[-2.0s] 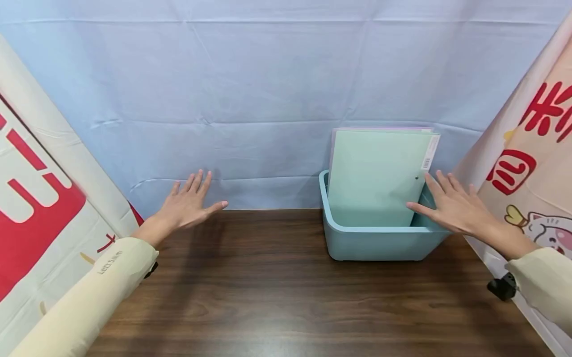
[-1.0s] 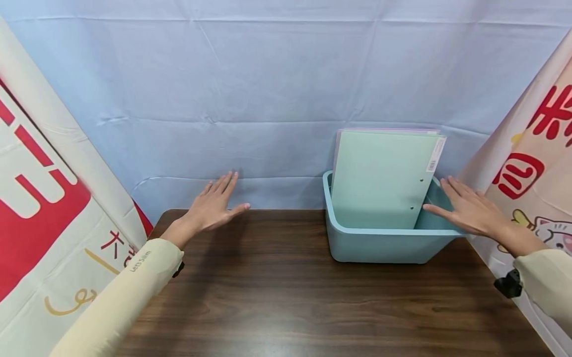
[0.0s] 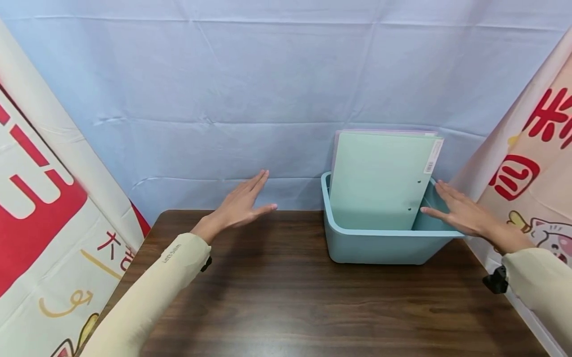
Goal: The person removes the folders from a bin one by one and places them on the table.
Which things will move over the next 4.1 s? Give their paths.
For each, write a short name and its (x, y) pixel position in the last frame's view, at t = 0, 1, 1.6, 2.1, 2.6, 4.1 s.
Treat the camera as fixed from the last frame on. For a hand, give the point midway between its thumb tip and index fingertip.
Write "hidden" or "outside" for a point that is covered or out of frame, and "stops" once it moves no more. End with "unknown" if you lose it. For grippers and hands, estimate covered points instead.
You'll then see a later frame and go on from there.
left hand: (279, 188) (309, 185) (321, 186) (335, 183) (342, 176) (356, 170)

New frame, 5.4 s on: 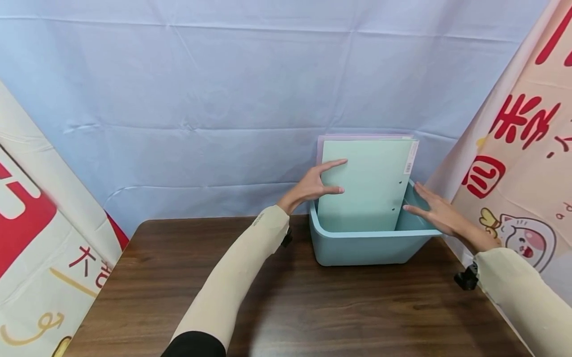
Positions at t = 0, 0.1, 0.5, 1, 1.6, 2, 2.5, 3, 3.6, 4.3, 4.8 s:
mint green folder: (365, 187) (366, 187) (367, 187) (366, 188) (366, 180) (363, 170) (356, 163) (347, 153) (341, 143) (327, 134) (309, 130)
left hand: (353, 175) (354, 176) (353, 175) (353, 172) (350, 165) (345, 161) (335, 157) (321, 149) (308, 144) (288, 140) (267, 139)

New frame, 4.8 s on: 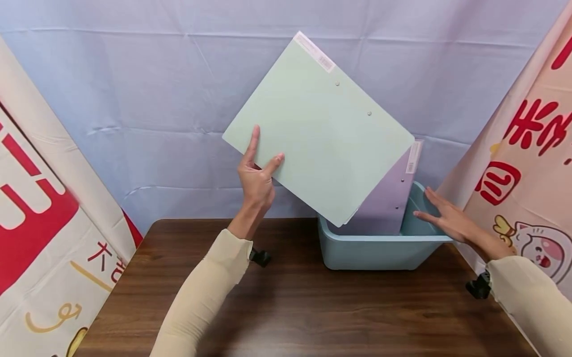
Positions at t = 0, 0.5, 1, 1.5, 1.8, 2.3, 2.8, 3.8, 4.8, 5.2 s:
mint green folder: (318, 132) (301, 133) (282, 140) (261, 150) (249, 155) (236, 173) (223, 195) (206, 226) (192, 240) (185, 249)
left hand: (277, 140) (260, 141) (241, 145) (222, 150) (212, 154) (203, 166) (192, 179) (184, 193) (176, 205) (172, 213)

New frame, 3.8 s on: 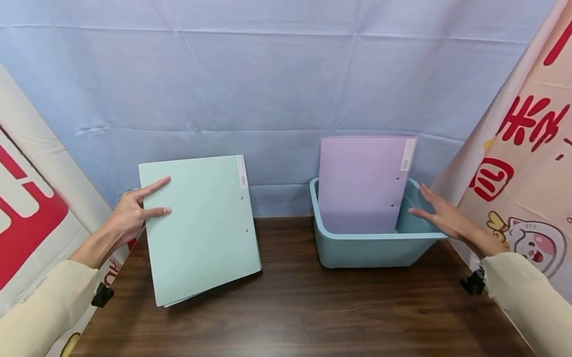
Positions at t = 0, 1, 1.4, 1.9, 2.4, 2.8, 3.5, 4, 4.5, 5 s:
mint green folder: (200, 227) (185, 239) (176, 249) (169, 255) (165, 259) (164, 262) (168, 267) (172, 272) stops
left hand: (178, 194) (170, 206) (166, 214) (166, 222) (163, 229) (159, 231) (158, 233) (158, 229) (167, 217) (174, 213)

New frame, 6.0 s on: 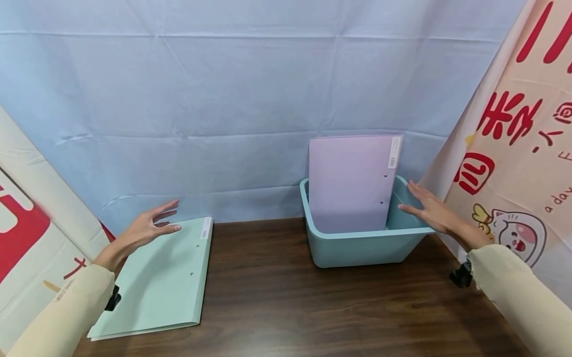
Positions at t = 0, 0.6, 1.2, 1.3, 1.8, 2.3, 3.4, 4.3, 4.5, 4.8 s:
left hand: (186, 214) (208, 210) (221, 206) (223, 205) (236, 202) (250, 198) (281, 187) (301, 178) (305, 177) (311, 175)

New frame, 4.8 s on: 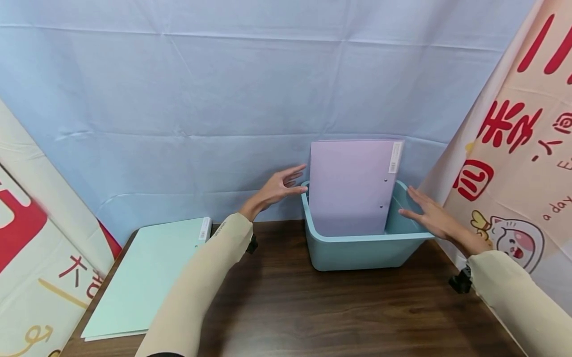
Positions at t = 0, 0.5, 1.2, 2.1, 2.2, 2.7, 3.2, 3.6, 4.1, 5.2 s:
lavender folder: (352, 188) (352, 188) (352, 189) (354, 190) (354, 190) (357, 192) (359, 188) (355, 184) (350, 175) (337, 156)
left hand: (312, 177) (322, 172) (333, 167) (345, 168) (345, 169) (346, 169) (345, 164) (340, 161) (330, 152) (303, 143)

